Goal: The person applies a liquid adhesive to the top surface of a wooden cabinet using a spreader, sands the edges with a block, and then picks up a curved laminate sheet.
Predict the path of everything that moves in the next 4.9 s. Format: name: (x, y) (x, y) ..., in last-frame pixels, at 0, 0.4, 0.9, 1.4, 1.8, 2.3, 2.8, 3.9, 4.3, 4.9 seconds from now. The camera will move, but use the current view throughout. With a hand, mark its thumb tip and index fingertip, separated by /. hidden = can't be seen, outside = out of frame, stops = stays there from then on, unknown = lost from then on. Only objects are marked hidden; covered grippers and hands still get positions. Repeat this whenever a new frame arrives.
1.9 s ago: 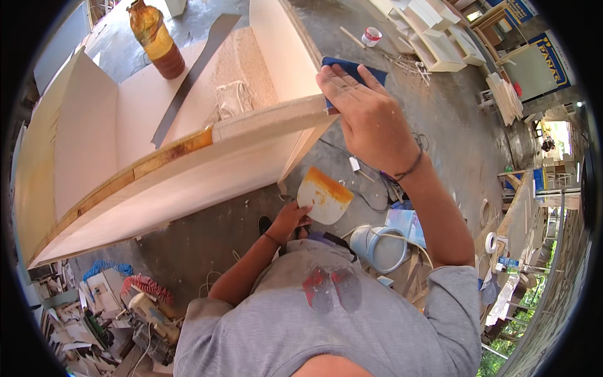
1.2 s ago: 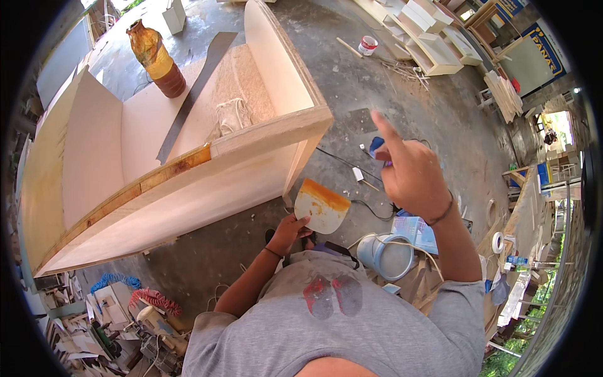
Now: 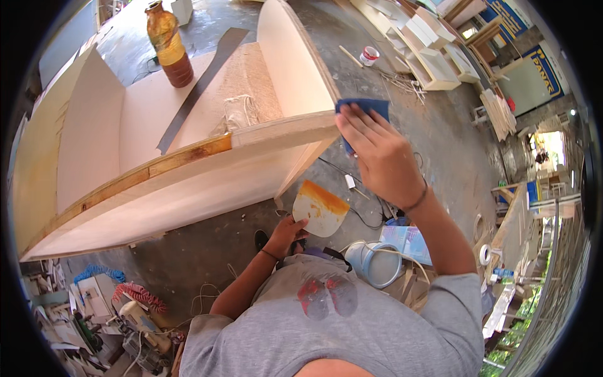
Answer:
blue sandpaper pad: (363, 111) (358, 99) (365, 111) (403, 165) (362, 140) (414, 179) hidden hidden hidden hidden
white glue-stained spreader: (320, 208) (318, 207) (318, 209) (313, 215) (318, 220) (318, 221) (367, 232) (392, 208) (273, 166) (278, 166)
left hand: (305, 219)/(310, 219) (304, 217)/(309, 215) (302, 217)/(308, 216) (297, 225)/(302, 223) (301, 228)/(307, 228) (301, 228)/(306, 228) (350, 235)/(355, 233) (275, 237)/(277, 234) (221, 250)/(221, 244) (213, 252)/(211, 249)
right hand: (357, 138)/(343, 111) (357, 136)/(343, 110) (362, 147)/(347, 121) (406, 186)/(400, 155) (372, 150)/(353, 104) (419, 190)/(414, 165) (432, 359)/(435, 358) (397, 243)/(406, 205) (283, 202)/(284, 167) (291, 200)/(284, 169)

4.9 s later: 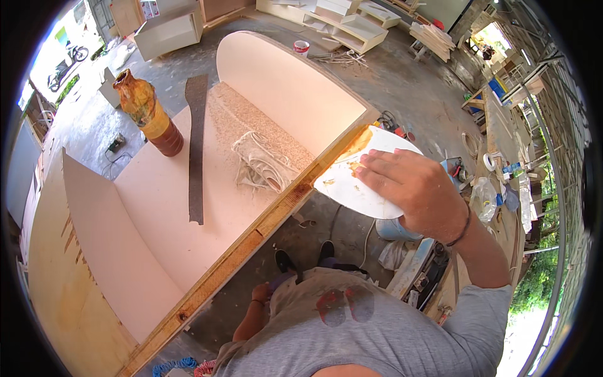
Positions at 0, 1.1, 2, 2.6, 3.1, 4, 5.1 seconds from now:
white glue-stained spreader: (363, 172) (360, 165) (388, 142) (382, 133) (389, 137) (436, 135) (457, 145)
left hand: (272, 292)/(268, 290) (268, 294)/(265, 287) (267, 291)/(263, 290) (268, 291)/(263, 290) (268, 289)/(262, 289) (262, 292)/(257, 290) (299, 269)/(298, 277)
right hand: (388, 189)/(369, 171) (383, 184)/(363, 168) (406, 162)/(384, 142) (403, 155)/(380, 136) (412, 157)/(387, 141) (453, 171)/(450, 151) (461, 161)/(459, 148)

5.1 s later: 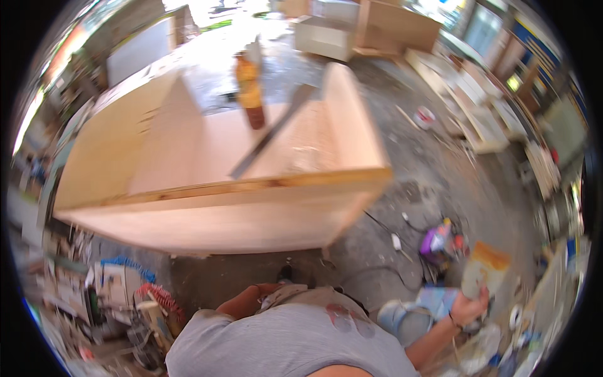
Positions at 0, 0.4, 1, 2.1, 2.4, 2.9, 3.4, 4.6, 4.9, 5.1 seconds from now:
white glue-stained spreader: (485, 270) (474, 285) (469, 177) (412, 77) (381, 58) (307, 36) (258, 35) (214, 62) stops
left hand: (283, 283)/(279, 291) (312, 275)/(308, 286) (335, 259)/(330, 266) (363, 162)/(350, 176) (357, 137)/(345, 150) (335, 132)/(330, 147) (344, 156)/(345, 162) (359, 158)/(356, 162) (360, 165)/(356, 168) (360, 167)/(356, 170)
right hand: (478, 288)/(486, 274) (478, 296)/(481, 283) (479, 187)/(473, 178) (421, 79)/(413, 74) (389, 59)/(381, 55) (319, 37)/(307, 35) (266, 34)/(252, 34) (216, 54)/(214, 57) stops

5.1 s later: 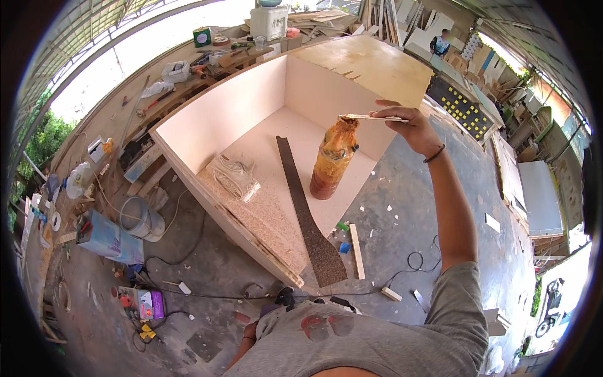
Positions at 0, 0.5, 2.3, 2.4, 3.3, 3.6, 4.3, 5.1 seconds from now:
white glue-stained spreader: (373, 118) (371, 118) (385, 116) (373, 112) (359, 120) (364, 121) (354, 129) (460, 272)
plastic bottle of amber glue: (334, 158) (334, 158) (334, 158) (334, 158) (334, 158) (334, 158) (331, 170) (420, 251)
left hand: (258, 324)/(259, 319) (258, 324)/(259, 320) (253, 319)/(255, 315) (253, 320)/(254, 315) (257, 322)/(257, 320) (259, 324)/(254, 322) (253, 312)/(249, 309) (244, 308)/(241, 304)
right hand: (387, 124)/(376, 116) (385, 126)/(373, 117) (403, 99)/(396, 94) (394, 96)/(387, 94) (383, 114)/(378, 121) (364, 155)/(366, 149) (329, 165)/(346, 140) (418, 262)/(438, 254)

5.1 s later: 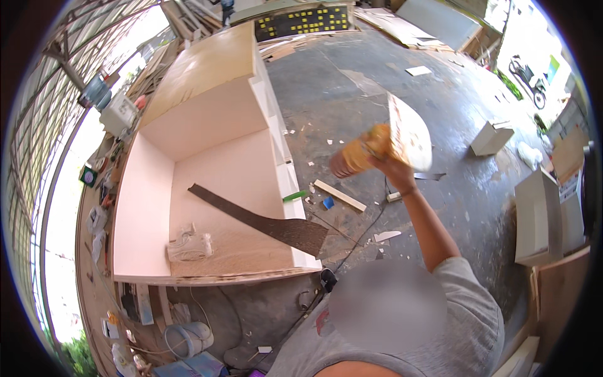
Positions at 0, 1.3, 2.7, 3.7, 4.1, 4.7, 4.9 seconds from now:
white glue-stained spreader: (409, 134) (434, 325) (427, 327) stops
plastic bottle of amber glue: (362, 153) (415, 319) (417, 319) (417, 319) (417, 319) (417, 319) hidden
left hand: (306, 319)/(303, 319) (316, 332)/(301, 333) (313, 341)/(296, 341) (367, 306)/(360, 307) (347, 307)/(343, 306) (363, 257)/(360, 262) (382, 249)/(375, 251)
right hand: (367, 162)/(378, 140) (418, 320)/(422, 325) (398, 330)/(396, 336) (437, 313)/(439, 312) (435, 305)/(437, 301) (426, 318)/(423, 322) (433, 308)/(430, 312)

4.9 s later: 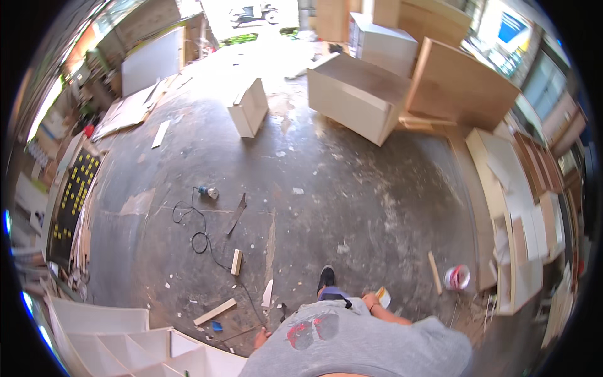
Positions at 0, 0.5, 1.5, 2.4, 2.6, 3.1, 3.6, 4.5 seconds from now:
large dark brown laminate sheet: (366, 78) (366, 78) (366, 78) (366, 78) (366, 78) (361, 78) (361, 76) (358, 66)
left hand: (267, 330)/(267, 332) (284, 266)/(283, 272) (286, 205)/(287, 217) unknown
right hand: (358, 301)/(361, 303) (372, 249)/(373, 250) (376, 131)/(370, 136) (390, 119)/(386, 129) (391, 126)/(389, 136) (396, 129)/(391, 137) (394, 131)/(393, 134) (396, 81)/(395, 83)

